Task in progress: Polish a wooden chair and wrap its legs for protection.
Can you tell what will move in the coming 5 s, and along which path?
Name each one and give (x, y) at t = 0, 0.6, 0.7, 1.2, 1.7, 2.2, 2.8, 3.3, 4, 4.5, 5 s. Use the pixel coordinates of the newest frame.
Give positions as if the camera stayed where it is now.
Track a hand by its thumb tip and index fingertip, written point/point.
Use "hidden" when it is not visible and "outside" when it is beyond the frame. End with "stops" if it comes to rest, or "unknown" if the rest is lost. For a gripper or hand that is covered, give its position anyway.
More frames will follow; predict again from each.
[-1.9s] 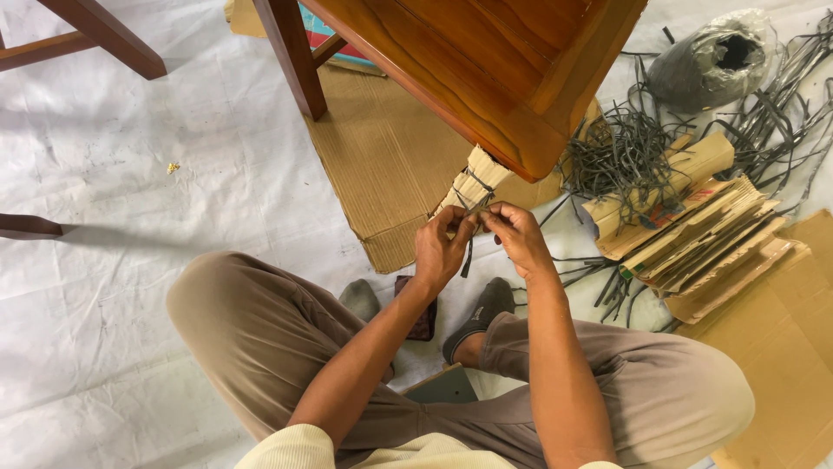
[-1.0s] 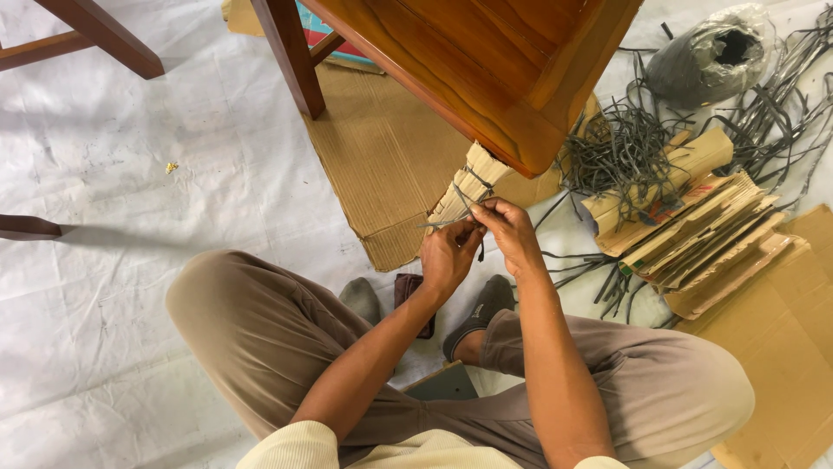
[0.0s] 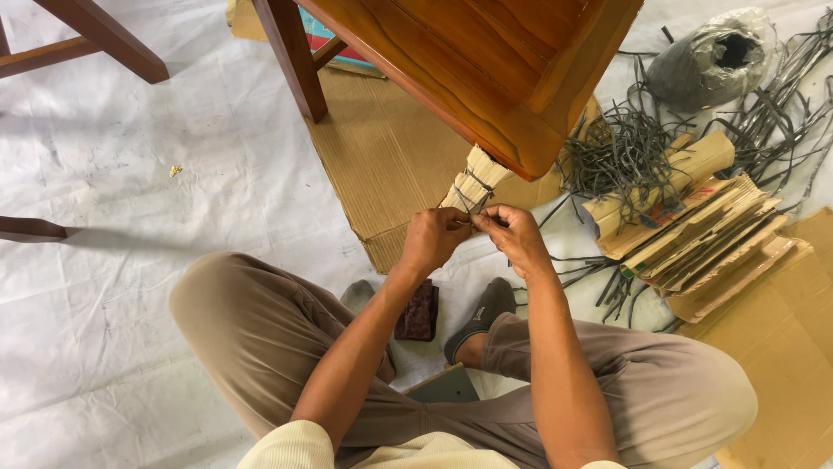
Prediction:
left hand: (470, 227)/(466, 217) (476, 234)/(473, 229) (476, 236)/(475, 230) (470, 219)/(466, 219) (465, 209)/(467, 213) (468, 216)/(469, 214) (469, 222)/(461, 220) (464, 217)/(454, 220) (471, 226)/(463, 225) (457, 220)/(448, 223) (452, 204)/(448, 202)
right hand: (477, 217)/(476, 220) (479, 225)/(480, 222) (481, 223)/(480, 217) (478, 227)/(479, 217) (475, 219)/(479, 215) (478, 216)/(482, 213) (480, 217)/(484, 213) (489, 206)/(496, 209) (502, 201)/(505, 200) (497, 202)/(500, 203) (499, 206)/(497, 205)

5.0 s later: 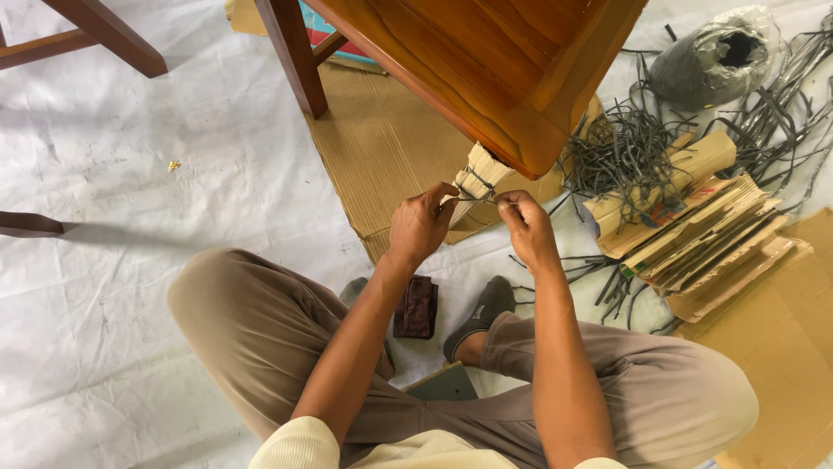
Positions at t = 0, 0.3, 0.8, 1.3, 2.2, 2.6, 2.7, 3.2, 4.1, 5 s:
left hand: (455, 200)/(450, 198) (456, 210)/(460, 205) (470, 219)/(464, 215) (466, 190)/(462, 197) (471, 196)/(468, 203) (470, 197)/(468, 204) (471, 196)/(469, 204) (465, 199)/(461, 206) (468, 202)/(467, 204) (475, 197)/(470, 194)
right hand: (502, 202)/(499, 201) (492, 213)/(486, 209) (478, 214)/(476, 205) (479, 213)/(480, 206) (479, 212)/(477, 211) (479, 211)/(485, 207) (479, 211)/(484, 206) (474, 213)/(474, 203) (474, 217)/(470, 209) (474, 215)/(474, 218)

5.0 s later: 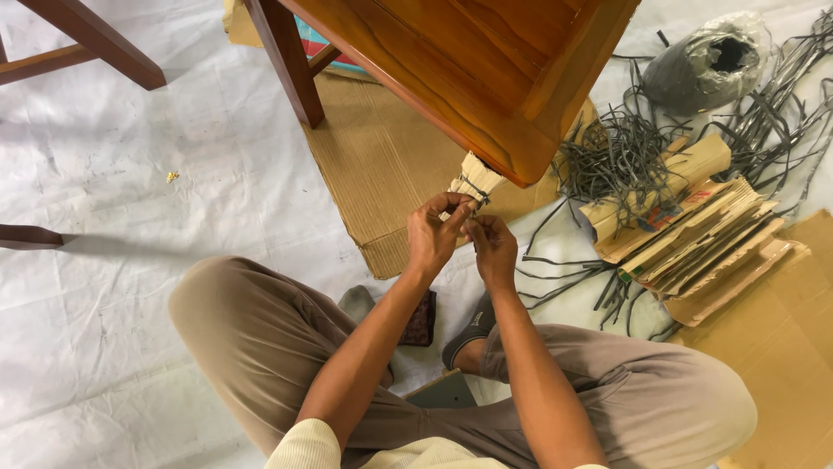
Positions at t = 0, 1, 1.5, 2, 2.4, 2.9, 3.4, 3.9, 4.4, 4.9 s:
dark grey plastic tie strip: hidden hidden hidden hidden hidden hidden hidden (594, 179) (485, 238) (471, 238)
left hand: (470, 202)/(466, 200) (472, 203)/(466, 198) (461, 201)/(446, 167) (463, 203)/(453, 169) (436, 219)/(428, 212) (494, 258)/(489, 251) (502, 270)/(498, 261) (494, 265)/(490, 258) (482, 242)/(476, 235) (464, 241)/(465, 240)
right hand: (471, 220)/(471, 223) (467, 223)/(476, 211) (467, 209)/(487, 179) (471, 208)/(489, 182) (469, 220)/(486, 198) (530, 230)/(541, 222) (584, 194)/(600, 183) (582, 194)/(587, 183) (497, 237)/(494, 240) (479, 236)/(467, 237)

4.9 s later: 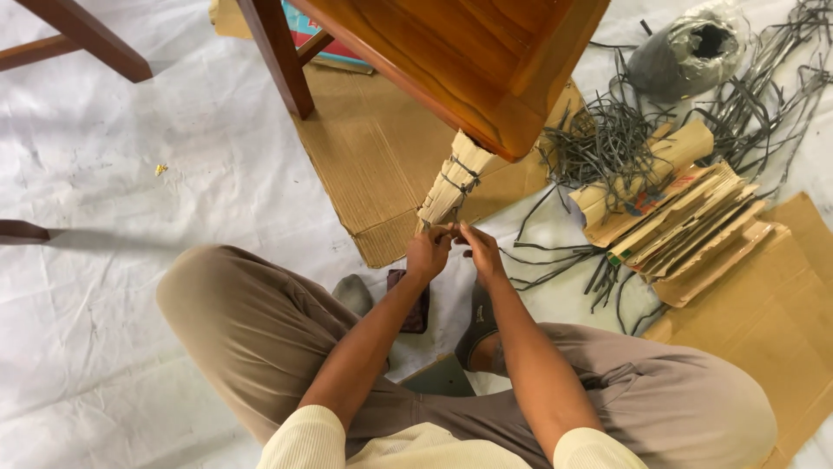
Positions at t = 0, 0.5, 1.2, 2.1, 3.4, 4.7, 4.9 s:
dark grey plastic tie strip: (454, 231) (485, 218) (436, 170) (451, 217) (457, 220) (448, 215) (446, 213)
left hand: (447, 234)/(449, 232) (429, 206)/(426, 198) (429, 174)/(430, 171) (446, 210)/(447, 215) (459, 221)/(457, 224) (446, 223)/(443, 224) (449, 226)/(445, 228)
right hand: (462, 227)/(450, 229) (489, 186)/(483, 181) (487, 171)/(484, 167) (469, 216)/(468, 219) (468, 220)/(466, 221) (452, 223)/(451, 214) (453, 222)/(450, 212)

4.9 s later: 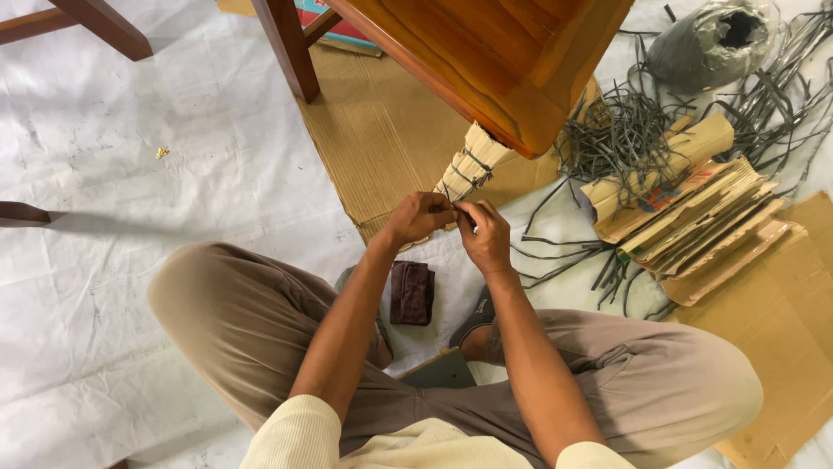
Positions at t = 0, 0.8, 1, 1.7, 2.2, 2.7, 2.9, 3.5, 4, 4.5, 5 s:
left hand: (454, 217)/(450, 219) (448, 194)/(448, 198) (445, 198)/(448, 203) (449, 209)/(447, 204) (447, 210)/(443, 210) (442, 204)/(438, 203) (443, 208)/(447, 198) (456, 212)/(450, 209) (452, 197)/(449, 195) stops
right hand: (459, 213)/(456, 203) (460, 211)/(459, 205) (461, 208)/(466, 204) (461, 214)/(460, 204) (473, 203)/(478, 203) (482, 194)/(488, 194) (478, 199)/(481, 198) (465, 210)/(462, 201) stops

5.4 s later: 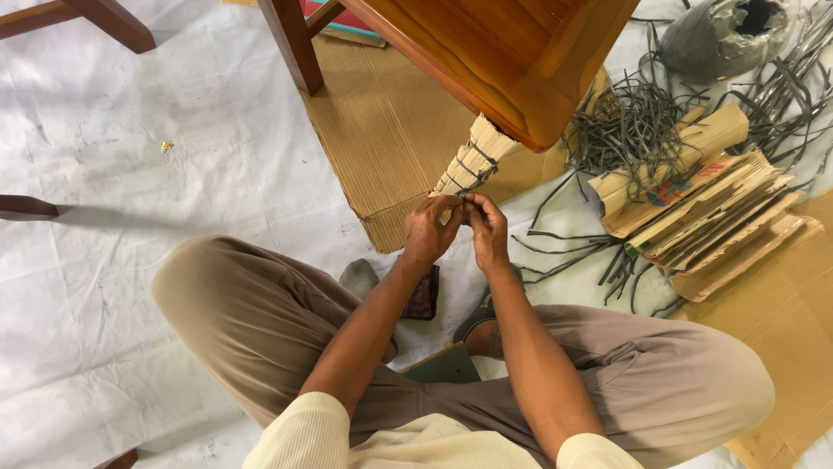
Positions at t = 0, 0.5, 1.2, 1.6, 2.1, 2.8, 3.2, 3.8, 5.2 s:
long dark grey plastic tie strip: (549, 194) (549, 194) (549, 194) (549, 194) (549, 194) (549, 194) (549, 194) (549, 194) (540, 215)
left hand: (460, 208)/(457, 200) (460, 200)/(457, 191) (459, 196)/(455, 194) (454, 193)/(456, 194) (453, 186)/(456, 187) (459, 182)/(459, 184) (460, 187)/(460, 185) (470, 212)/(469, 211) (467, 228)/(469, 225)
right hand: (468, 204)/(465, 196) (467, 204)/(462, 198) (467, 205)/(465, 199) (467, 202)/(469, 197) (470, 201)/(476, 195) (466, 200)/(471, 196) (468, 200)/(468, 195) (492, 206)/(490, 203) (464, 243)/(459, 250)

